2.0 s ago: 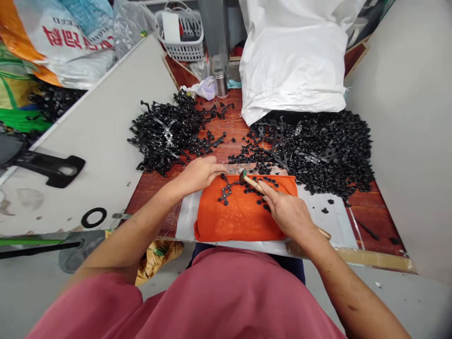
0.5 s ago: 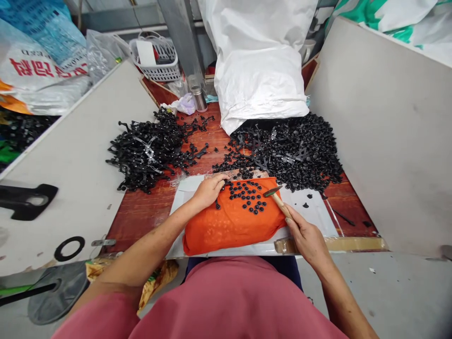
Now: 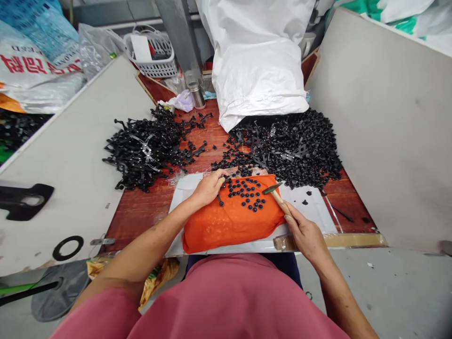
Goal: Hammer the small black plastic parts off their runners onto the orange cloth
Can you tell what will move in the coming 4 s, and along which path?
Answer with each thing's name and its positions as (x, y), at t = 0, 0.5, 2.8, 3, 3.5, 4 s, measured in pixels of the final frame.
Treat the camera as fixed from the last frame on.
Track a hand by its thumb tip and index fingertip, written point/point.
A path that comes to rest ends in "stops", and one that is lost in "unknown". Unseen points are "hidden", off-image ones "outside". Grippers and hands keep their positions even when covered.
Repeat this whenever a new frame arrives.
small wooden-handled hammer: (282, 204) (269, 189) (295, 205) stops
black branched plastic runner: hidden hidden hidden hidden (239, 156) (213, 207)
left hand: (222, 179)/(229, 176) (222, 180)/(228, 177) (258, 160)/(257, 163) (252, 160)/(259, 162) (243, 155)/(247, 144) (232, 204)/(240, 193)
right hand: (287, 215)/(283, 201) (276, 201)/(270, 184) (299, 215)/(294, 202) stops

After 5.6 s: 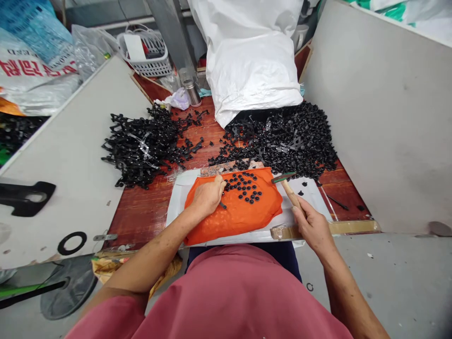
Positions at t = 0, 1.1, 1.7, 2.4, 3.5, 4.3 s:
small wooden-handled hammer: (292, 196) (246, 187) (251, 190) (248, 191) (265, 203) (243, 198)
black branched plastic runner: (222, 200) (224, 203) (219, 201) (219, 212) (222, 208) (222, 204)
left hand: (223, 184)/(221, 185) (222, 184)/(221, 184) (217, 181)/(219, 184) (224, 193)/(223, 193) (222, 188)/(219, 190) (220, 186)/(220, 185)
right hand: (293, 207)/(290, 195) (255, 202)/(247, 184) (259, 200)/(252, 183) (257, 201)/(250, 186) (273, 215)/(266, 199) (252, 210)/(245, 193)

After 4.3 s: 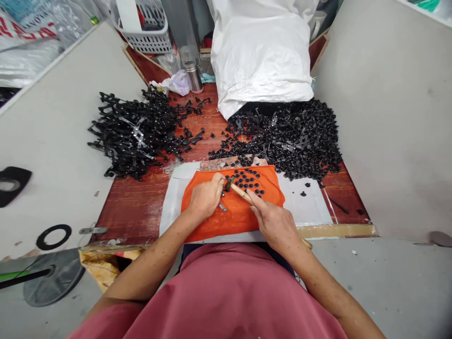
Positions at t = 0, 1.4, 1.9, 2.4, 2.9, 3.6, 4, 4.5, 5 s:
small wooden-handled hammer: (245, 196) (247, 194) (267, 190) (274, 200) (269, 198) (257, 191) (252, 187) (247, 192) (250, 192)
black branched plastic runner: (222, 201) (220, 201) (217, 184) hidden hidden hidden hidden hidden (219, 191)
left hand: (221, 182)/(221, 181) (215, 200)/(224, 193) (213, 184)/(217, 186) (225, 185)/(223, 186) (224, 187)/(223, 187) (226, 188)/(224, 189) (228, 186)/(225, 192) (228, 186)/(224, 192) (217, 180)/(226, 178)
right hand: (254, 209)/(247, 191) (256, 203)/(248, 187) (274, 203)/(267, 181) (281, 213)/(275, 196) (277, 211)/(271, 193) (267, 205)/(260, 184) (262, 201)/(255, 181) (260, 206)/(253, 187) (258, 203)/(252, 186)

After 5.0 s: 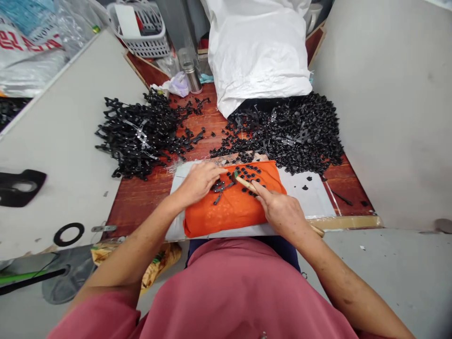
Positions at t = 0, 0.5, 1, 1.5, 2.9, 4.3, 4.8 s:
small wooden-handled hammer: (251, 187) (257, 183) (275, 194) (270, 190) (258, 179) (254, 180) (253, 182)
black branched plastic runner: (220, 188) (221, 184) (222, 170) (220, 172) (222, 175) stops
left hand: (218, 177)/(227, 176) (219, 186)/(220, 185) (220, 170)/(218, 175) (221, 172)/(220, 176) (223, 175)/(222, 179) stops
right hand: (259, 198)/(253, 182) (268, 195)/(259, 177) (284, 205)/(278, 189) (278, 202)/(272, 185) (267, 191)/(261, 172) (263, 193)/(256, 175) (262, 193)/(255, 175)

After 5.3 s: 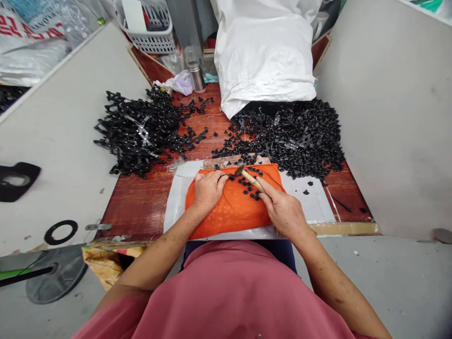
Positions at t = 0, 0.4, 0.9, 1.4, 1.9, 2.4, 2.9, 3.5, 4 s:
small wooden-handled hammer: (254, 183) (255, 183) (255, 183) (255, 184) (254, 184) (250, 187) (246, 190) (291, 193) (288, 193)
left hand: (226, 177)/(224, 180) (225, 177)/(224, 180) (226, 178)/(223, 181) (225, 178)/(224, 181) (226, 178)/(225, 181) (227, 179)/(223, 181) (225, 179)/(223, 180) (135, 91)/(114, 68) (258, 125)/(253, 130)
right hand: (263, 194)/(257, 178) (264, 195)/(258, 178) (264, 195)/(258, 178) (264, 196)/(258, 179) (263, 196)/(256, 179) (260, 198)/(254, 180) (254, 200)/(249, 183) (296, 203)/(292, 190) (293, 202)/(288, 190)

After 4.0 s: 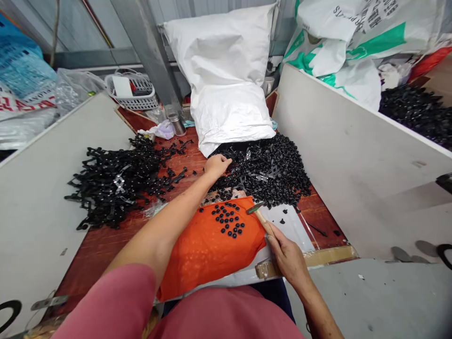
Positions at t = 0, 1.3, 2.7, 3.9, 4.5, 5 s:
small wooden-handled hammer: (266, 225) (265, 224) (265, 225) (265, 225) (256, 219) (253, 216)
short black plastic runner: hidden (181, 221) (187, 221) (192, 208) stops
left hand: (231, 162)/(228, 165) (189, 208)/(188, 219) (184, 216)/(188, 216) (194, 207)/(195, 210) stops
right hand: (271, 235)/(266, 222) (268, 236)/(266, 224) (268, 236)/(267, 223) (268, 235)/(267, 223) (260, 230)/(257, 216) (257, 227)/(254, 213)

